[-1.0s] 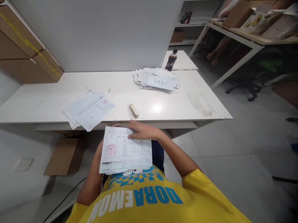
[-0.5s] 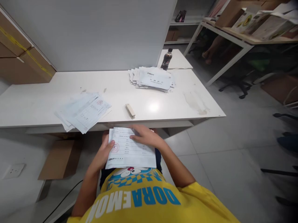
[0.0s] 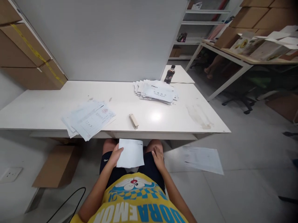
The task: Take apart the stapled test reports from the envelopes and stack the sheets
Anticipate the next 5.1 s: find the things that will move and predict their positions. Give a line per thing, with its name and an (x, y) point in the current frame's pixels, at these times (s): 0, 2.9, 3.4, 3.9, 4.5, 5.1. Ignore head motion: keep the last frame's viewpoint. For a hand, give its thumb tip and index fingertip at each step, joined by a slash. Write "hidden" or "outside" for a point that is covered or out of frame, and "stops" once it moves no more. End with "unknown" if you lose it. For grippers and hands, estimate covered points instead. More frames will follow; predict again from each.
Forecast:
white test report sheets with red stamp: (130, 154) (187, 128) (149, 154) (135, 149) (144, 139) (152, 131)
left hand: (125, 148)/(125, 143) (182, 126)/(176, 123) (151, 163)/(149, 153) (118, 142)/(122, 139) (132, 134)/(130, 136) (136, 125)/(137, 118)
right hand: (150, 150)/(151, 146) (200, 164)/(196, 164) unknown

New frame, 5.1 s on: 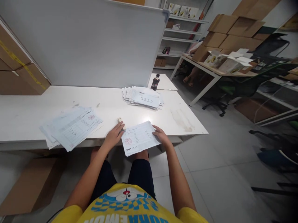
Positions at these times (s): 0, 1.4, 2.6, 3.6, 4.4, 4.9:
white test report sheets with red stamp: (140, 138) (143, 100) stops
test report sheets with table and red stamp: hidden (76, 130) (88, 137) (86, 135) (85, 140) (72, 158)
left hand: (124, 132)/(125, 125) (122, 136)/(124, 128) (73, 156)/(80, 144) (73, 146)/(74, 145) (72, 157)/(74, 152) (39, 188)/(42, 180)
right hand: (153, 133)/(149, 125) (138, 115)/(142, 110) (88, 157)/(87, 160) (89, 144)/(88, 141) stops

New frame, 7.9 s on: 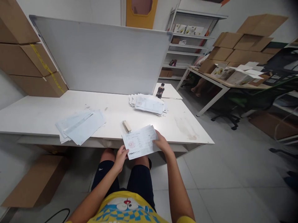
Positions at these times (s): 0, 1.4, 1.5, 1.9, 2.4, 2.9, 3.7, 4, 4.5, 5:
test report sheets with table and red stamp: (141, 142) (142, 141) (141, 141) (128, 137) (144, 104) stops
pale blue PONY report sheets: hidden hidden hidden (82, 128) (83, 129) (120, 157) (137, 146) (134, 144) (143, 141) (142, 140)
left hand: (130, 148)/(129, 146) (129, 142)/(131, 140) (127, 144)/(128, 142) (110, 150)/(113, 147) (77, 147)/(81, 139) (103, 172)/(113, 165) (124, 151)/(122, 157) (126, 151)/(125, 155) (130, 146)/(129, 151) (129, 146)/(129, 150)
right hand: (154, 140)/(152, 129) (131, 138)/(124, 131) (129, 143)/(125, 132) (154, 146)/(144, 138) (144, 111)/(145, 110) (139, 154)/(137, 150) (151, 147)/(153, 140) (149, 142)/(148, 134) (132, 136)/(126, 131) (132, 134)/(126, 131)

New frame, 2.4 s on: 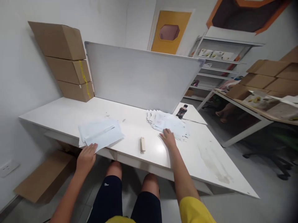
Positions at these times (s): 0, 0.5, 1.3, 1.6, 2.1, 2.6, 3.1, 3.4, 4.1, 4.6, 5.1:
pale blue PONY report sheets: (103, 136) (136, 179) (154, 169) (153, 167) (161, 165) (162, 165) (155, 168) (201, 116) (173, 127) stops
pale blue PONY report sheets: hidden hidden hidden hidden hidden hidden hidden (103, 129) (111, 137) (115, 142) (116, 146)
left hand: (94, 153)/(98, 146) (114, 191)/(126, 186) (139, 171)/(135, 177) (141, 172)/(139, 176) (146, 167)/(143, 172) (146, 167)/(144, 172) (132, 162)/(133, 165) (107, 140)/(104, 132) (96, 149)/(103, 140) (96, 153)/(105, 146) (97, 155)/(107, 145)
right hand: (165, 130)/(165, 128) (156, 182)/(153, 175) (169, 175)/(172, 166) (168, 170)/(168, 158) (149, 155)/(143, 148) (149, 154)/(143, 148) (177, 179)/(164, 165) (191, 133)/(187, 124) (170, 170)/(172, 162) (174, 167)/(178, 160) (136, 177)/(136, 170)

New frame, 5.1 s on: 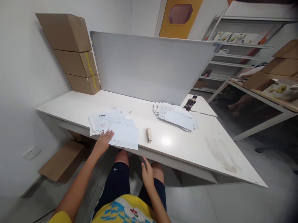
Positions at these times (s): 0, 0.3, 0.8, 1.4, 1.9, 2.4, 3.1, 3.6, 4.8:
pale blue PONY report sheets: (123, 135) (125, 142) (124, 150) (126, 154) (131, 152) (133, 157) (145, 158) (152, 154) (153, 155)
left hand: (106, 142)/(114, 134) (108, 144)/(115, 140) (106, 153)/(110, 147) (109, 148)/(108, 149) (94, 132)/(95, 134) (118, 157)/(119, 155) (129, 158)/(130, 145) (142, 154)/(142, 152) (143, 152)/(143, 152)
right hand: (142, 162)/(142, 157) (136, 150)/(133, 147) (135, 152)/(136, 149) (138, 155)/(139, 152) (145, 154)/(144, 151) (147, 154)/(143, 154) (162, 156)/(160, 151) (168, 150)/(167, 142) (152, 151)/(148, 145)

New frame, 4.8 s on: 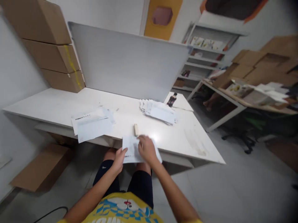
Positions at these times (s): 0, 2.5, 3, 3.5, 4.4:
pale blue PONY report sheets: (139, 150) (159, 112) stops
pale blue PONY report sheets: (94, 126) (132, 167) (126, 155) (132, 157) (143, 136)
left hand: (129, 149)/(129, 148) (105, 163)/(107, 150) (106, 159)/(110, 145) (115, 162)/(120, 150) unknown

